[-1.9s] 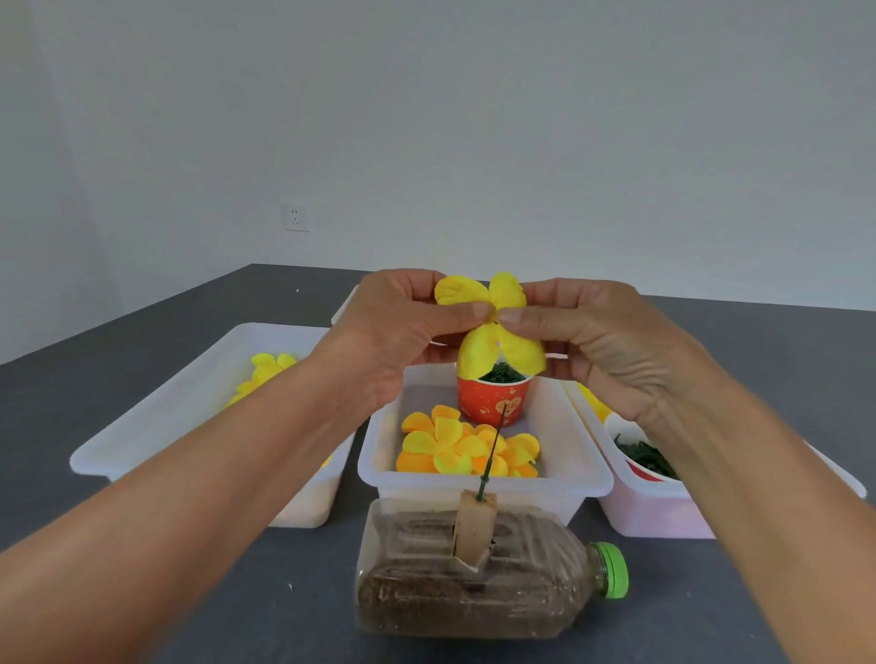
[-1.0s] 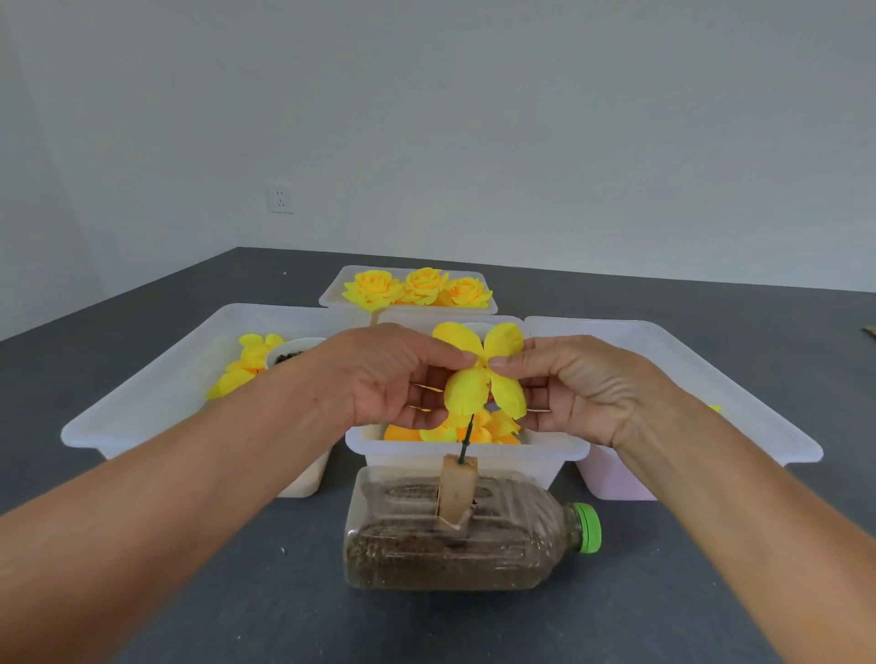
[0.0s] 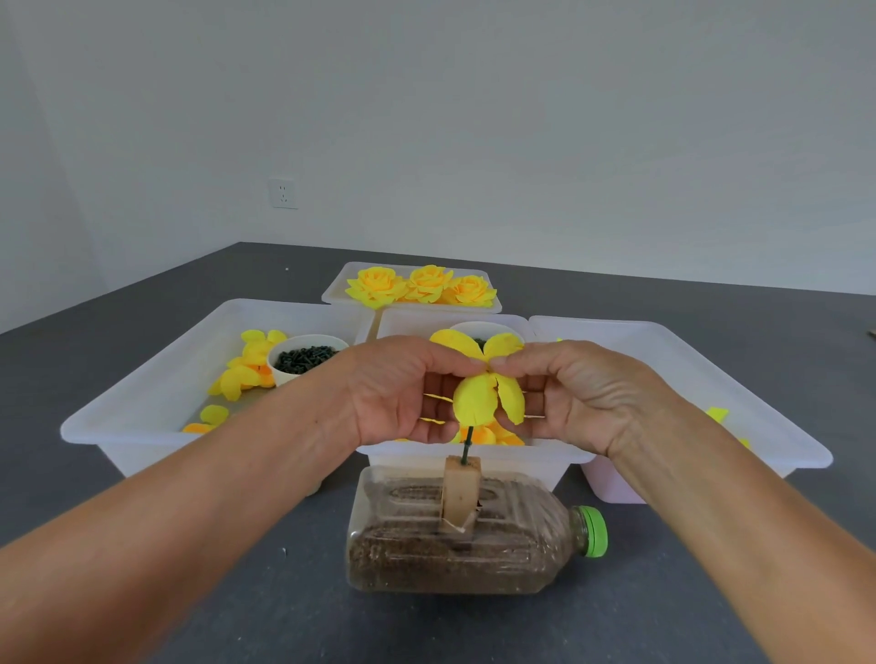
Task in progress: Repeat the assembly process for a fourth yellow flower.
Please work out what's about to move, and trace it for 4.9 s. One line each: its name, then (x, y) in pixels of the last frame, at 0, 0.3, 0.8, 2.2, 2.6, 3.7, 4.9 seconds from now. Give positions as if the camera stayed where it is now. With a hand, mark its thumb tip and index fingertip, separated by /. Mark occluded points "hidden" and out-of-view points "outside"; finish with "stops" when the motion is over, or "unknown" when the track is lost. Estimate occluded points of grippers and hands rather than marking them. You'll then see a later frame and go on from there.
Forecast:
yellow rounded petal layer: (486, 372) (485, 372) (488, 373) (472, 432) (475, 433) (480, 439) (468, 443)
left hand: (487, 376)/(484, 379) (482, 373)/(484, 377) (485, 371)/(485, 382) (465, 429)/(458, 441) (468, 428)/(455, 435) (491, 439)/(494, 415) (451, 355)/(456, 357)
right hand: (481, 376)/(485, 366) (478, 372)/(481, 367) (481, 374)/(479, 363) (467, 427)/(469, 417) (479, 426)/(476, 430) (487, 343)/(491, 341) (479, 321)/(479, 310)

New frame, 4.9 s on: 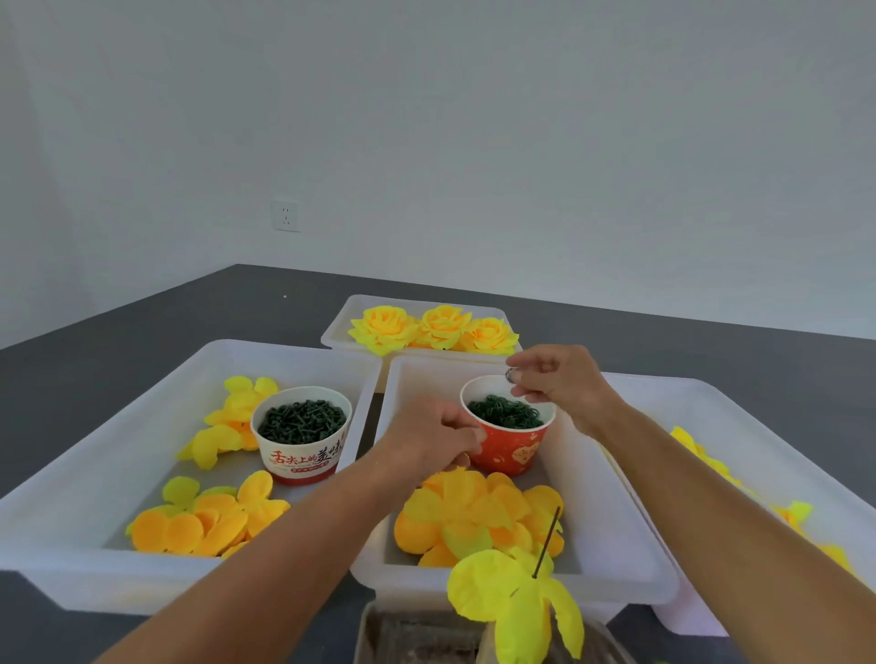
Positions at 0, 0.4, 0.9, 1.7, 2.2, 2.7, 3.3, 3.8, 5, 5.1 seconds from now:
yellow rounded petal layer: (520, 596) (520, 596) (529, 598) (533, 607) (540, 607) (529, 612) (519, 611) (533, 604) (525, 607) (525, 607)
small green plastic spacer: (511, 374) (573, 403) (568, 487) (551, 518) (546, 532) (536, 582) (530, 581) (536, 574) stops
yellow rounded petal layer: (463, 509) hidden hidden hidden hidden hidden hidden hidden (493, 462) (498, 450)
left hand: (480, 431)/(485, 434) (549, 477)/(552, 469) (581, 569)/(570, 544) (571, 578)/(563, 561) (575, 592)/(544, 567) (548, 579)/(544, 553) (528, 578)/(552, 571) (525, 576)/(542, 574) (484, 463)/(466, 427) (478, 453)/(477, 440)
right hand: (509, 381)/(508, 368) (590, 417)/(575, 396) (592, 540)/(574, 468) (559, 561)/(552, 500) (553, 585)/(547, 523) (552, 606)/(530, 573) (525, 579)/(535, 572) (542, 551)/(538, 529) (507, 418)/(515, 420) (516, 408)/(524, 408)

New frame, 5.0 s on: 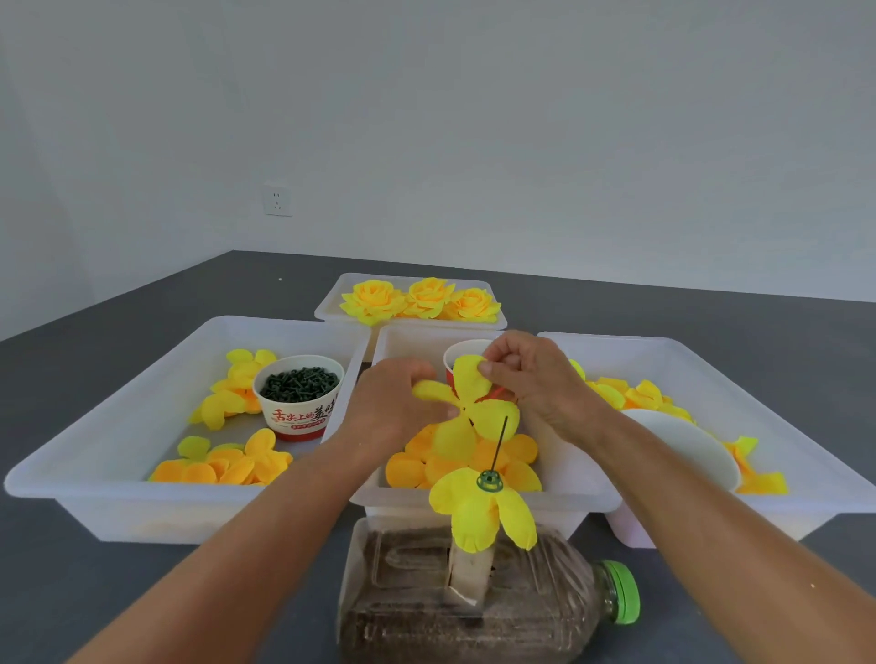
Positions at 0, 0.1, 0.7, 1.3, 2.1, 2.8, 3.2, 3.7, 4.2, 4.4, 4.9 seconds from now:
yellow rounded petal layer: (467, 407) (469, 395) (488, 351) (505, 401) (502, 438) (493, 482) (484, 504) (494, 504) stops
yellow rounded petal layer: hidden hidden hidden hidden hidden hidden hidden hidden hidden (469, 428) (478, 399)
left hand: (458, 408)/(443, 379) (452, 398)/(451, 387) (474, 359)/(471, 364) (491, 406)/(499, 393) (484, 433)/(491, 411) (472, 452)/(475, 450) (451, 472)/(467, 481) (492, 483)/(494, 475) (497, 481)/(493, 480) stops
right hand: (478, 368)/(484, 369) (485, 358)/(491, 357) (490, 366)/(496, 341) (514, 410)/(503, 402) (528, 415)/(519, 422) (512, 441)/(508, 459) (512, 470)/(499, 477) (541, 401)/(522, 406) (476, 465)/(492, 479) (479, 441)/(506, 445) (494, 401)/(493, 376)

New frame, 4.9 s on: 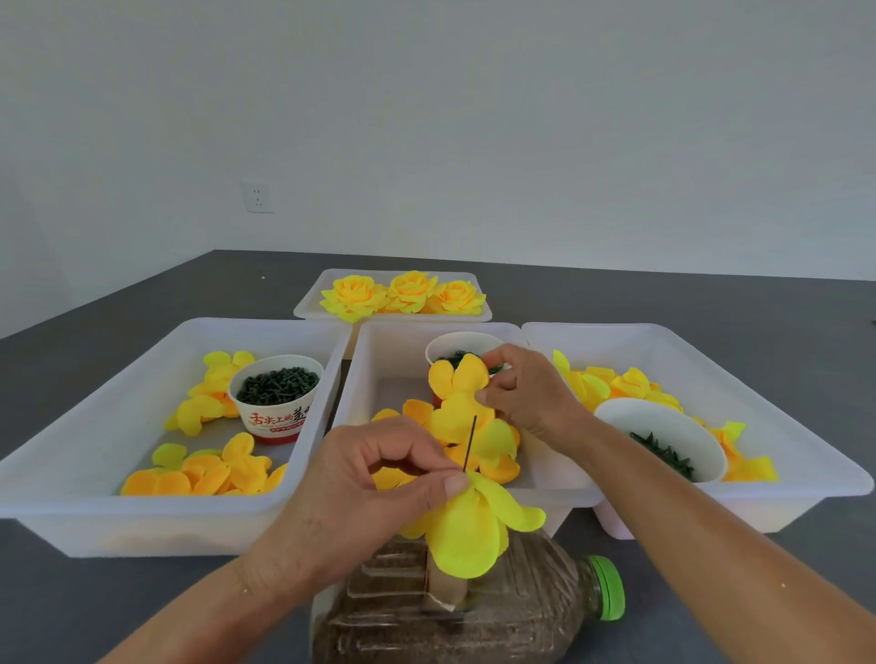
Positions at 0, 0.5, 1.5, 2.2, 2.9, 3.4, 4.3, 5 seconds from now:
yellow rounded petal layer: (468, 511) (456, 539) stops
yellow rounded petal layer: (460, 394) (464, 399) (465, 332) (469, 355) (482, 433) (477, 445) (471, 452) (468, 488)
left hand: (470, 487)/(461, 482) (464, 433)/(445, 415) (432, 323)/(437, 323) (459, 356)/(465, 329) (447, 418)/(479, 404) (447, 437)/(457, 417) (445, 434)/(444, 422) (434, 458)/(434, 444)
right hand: (476, 396)/(474, 370) (462, 397)/(470, 374) (478, 333)/(469, 313) (459, 354)/(457, 362) (487, 425)/(471, 392) (489, 425)/(479, 412) (480, 451)/(471, 428) (472, 453)/(475, 453)

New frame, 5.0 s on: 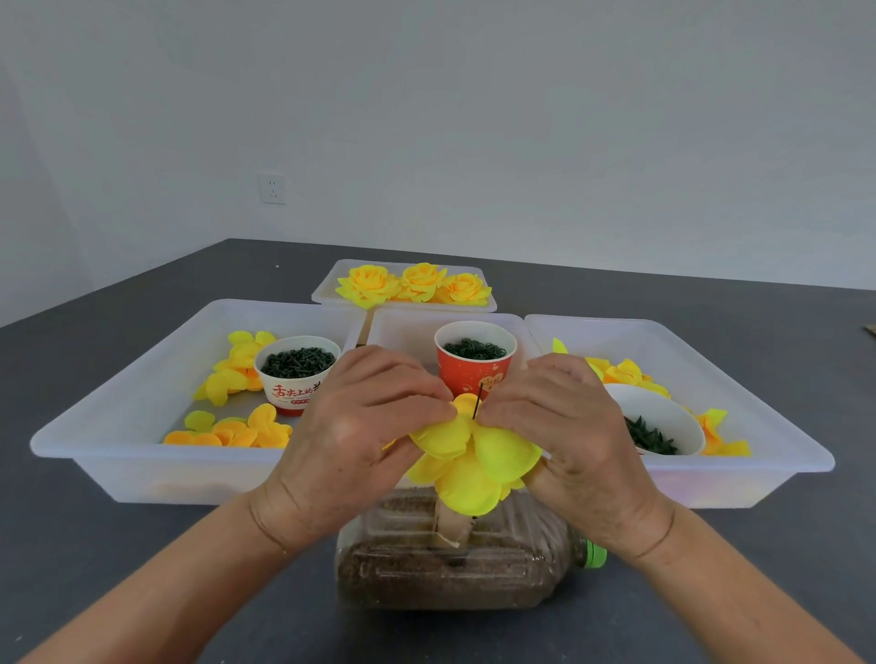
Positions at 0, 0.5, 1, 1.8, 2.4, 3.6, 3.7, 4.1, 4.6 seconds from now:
yellow rounded petal layer: (476, 437) (476, 439) (479, 449) (472, 458) (480, 461) (482, 453) (470, 467) stops
yellow-green pointed petal layer: hidden hidden hidden hidden hidden (590, 295) (567, 283) (467, 315) (486, 332)
left hand: (448, 413)/(448, 404) (439, 426)/(449, 417) (434, 459)/(456, 439) (482, 429)/(482, 429) (476, 434)/(480, 448) (496, 413)/(476, 438) (483, 374)/(475, 406) (475, 313)/(464, 300) (468, 311)/(481, 313)
right hand: (480, 410)/(482, 412) (477, 427)/(477, 421) (487, 447)/(479, 431) (472, 447)/(473, 439) (585, 331)/(584, 333) (615, 296)/(624, 304) (605, 290)/(611, 298) (518, 321)/(523, 328) (499, 332)/(486, 312)

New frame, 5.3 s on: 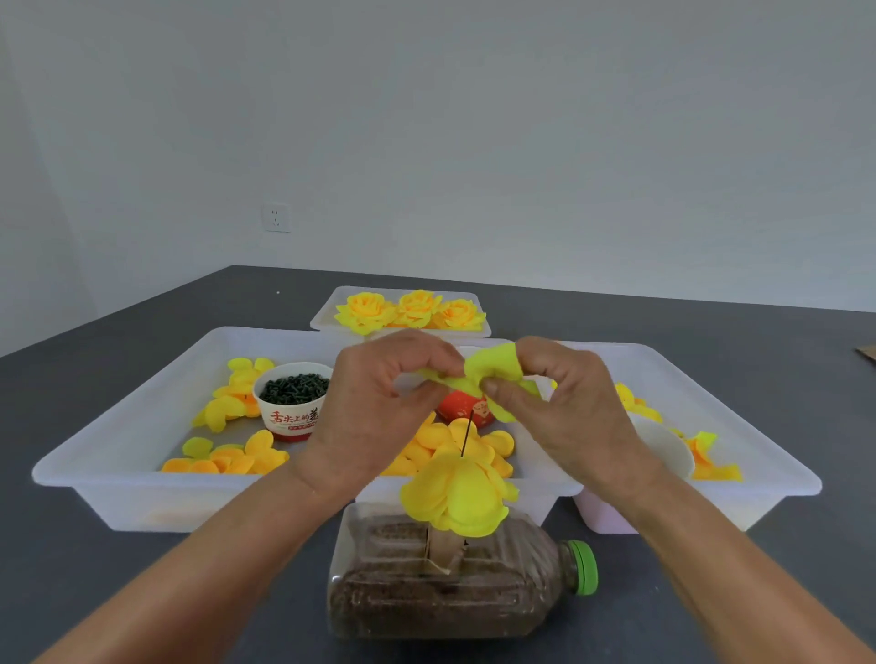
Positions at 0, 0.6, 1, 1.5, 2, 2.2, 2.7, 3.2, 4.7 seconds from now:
yellow-green pointed petal layer: (483, 375) (472, 413) (470, 429) (465, 432) (462, 430) (461, 433) (457, 443) (449, 465) (474, 485)
left hand: (449, 376)/(469, 362) (452, 408)/(449, 400) (439, 409)/(441, 411) (429, 401)/(429, 417) (426, 409)/(431, 416) (419, 413)/(429, 421) (413, 430)/(434, 420) (409, 435)/(431, 440) (479, 460)/(459, 472)
right hand: (480, 380)/(470, 363) (480, 407)/(466, 396) (487, 417)/(477, 404) (485, 417)/(479, 420) (483, 414)/(473, 401) (491, 416)/(475, 410) (485, 421)/(471, 428) (470, 452)/(461, 454) (551, 370)/(568, 387)

